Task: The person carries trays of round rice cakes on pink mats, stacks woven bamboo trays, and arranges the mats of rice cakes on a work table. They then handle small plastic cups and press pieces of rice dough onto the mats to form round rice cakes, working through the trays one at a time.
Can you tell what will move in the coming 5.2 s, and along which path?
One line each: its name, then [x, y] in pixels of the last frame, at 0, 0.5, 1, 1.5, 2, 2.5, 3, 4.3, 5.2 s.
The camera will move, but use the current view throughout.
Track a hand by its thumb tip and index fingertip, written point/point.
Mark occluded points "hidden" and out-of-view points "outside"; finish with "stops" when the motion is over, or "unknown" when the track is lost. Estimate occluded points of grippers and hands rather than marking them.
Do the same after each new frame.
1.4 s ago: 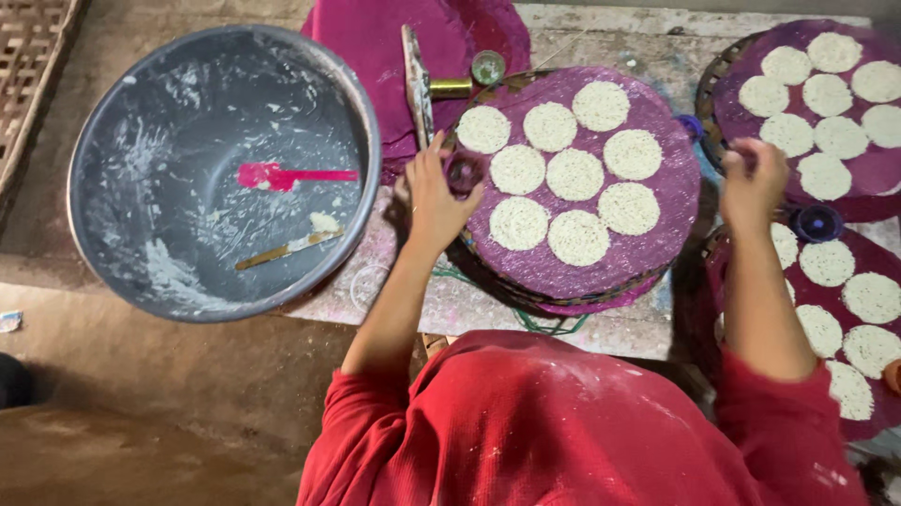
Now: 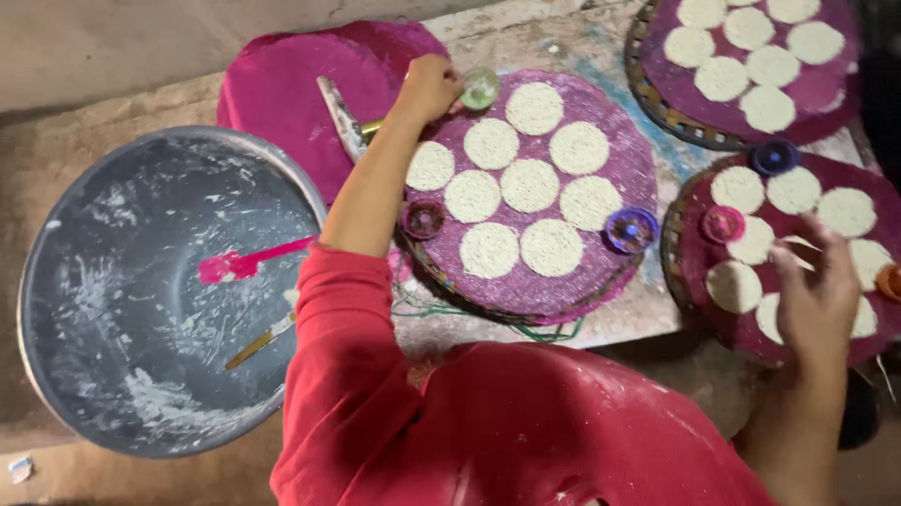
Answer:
woven bamboo tray with maroon mat of rice cakes: [788, 260] [784, 259] [883, 278] [565, 154] [533, 190] stops
pink plastic cup: [722, 224] [722, 224] [762, 265] [489, 194] [476, 234] [486, 231] [481, 229] [466, 247] [437, 250]
orange plastic cup: [890, 281] [890, 281] outside [636, 40] [582, 74] [583, 69] [590, 47] [696, 89] hidden
dark blue plastic cup: [773, 157] [773, 157] [828, 151] [425, 102] [408, 160] stops
pale green plastic cup: [479, 89] [494, 109] [494, 109] hidden hidden hidden hidden hidden hidden
round white rice cake: [752, 240] [752, 240] [812, 274] [524, 173] [501, 208] stops
round white rice cake: [867, 263] [867, 263] outside [594, 76] [551, 111] stops
left hand: [465, 78]/[465, 83] [491, 71]/[494, 55] [515, 161]/[525, 135] [456, 270]/[433, 228] [459, 285]/[414, 253] [485, 243]/[450, 190] [500, 252]/[468, 195] [477, 275]/[437, 215] [446, 288]/[404, 225]
right hand: [772, 256]/[800, 227] [810, 352]/[813, 350] outside [704, 174]/[697, 132] [678, 164]/[669, 137] [569, 88]/[602, 26] [565, 59]/[606, 30] [678, 107]/[693, 93] [508, 223]/[501, 207]

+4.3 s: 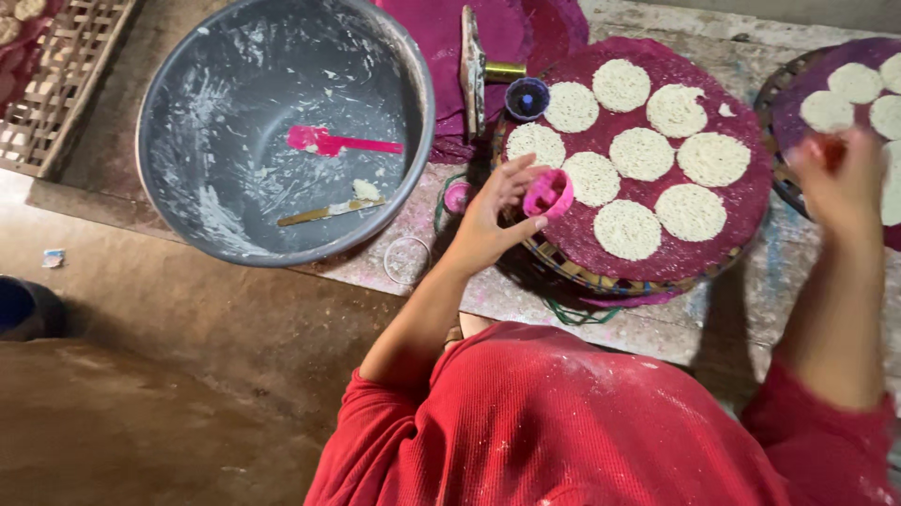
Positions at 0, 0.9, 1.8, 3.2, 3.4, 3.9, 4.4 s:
pink plastic cup: [548, 194] [522, 184] [527, 183] [549, 185] [546, 186] [559, 187] [559, 186]
orange plastic cup: [824, 150] hidden hidden [758, 283] stops
round white rice cake: [591, 179] [591, 179] [587, 190] [694, 99] [696, 109] hidden hidden
round white rice cake: [676, 110] [676, 110] [676, 110] [676, 110] [672, 117] [698, 113] [686, 114]
left hand: [547, 223]/[533, 156] [516, 221]/[501, 152] [521, 215]/[503, 156] [553, 214]/[531, 150] [548, 214]/[525, 151] [561, 216]/[542, 150] [562, 217]/[542, 150]
right hand: [795, 164]/[817, 156] [598, 184]/[598, 168] [590, 197]/[583, 176] [677, 120]/[685, 81] [682, 126]/[683, 109] [713, 106]/[705, 99] [687, 126]/[681, 105]

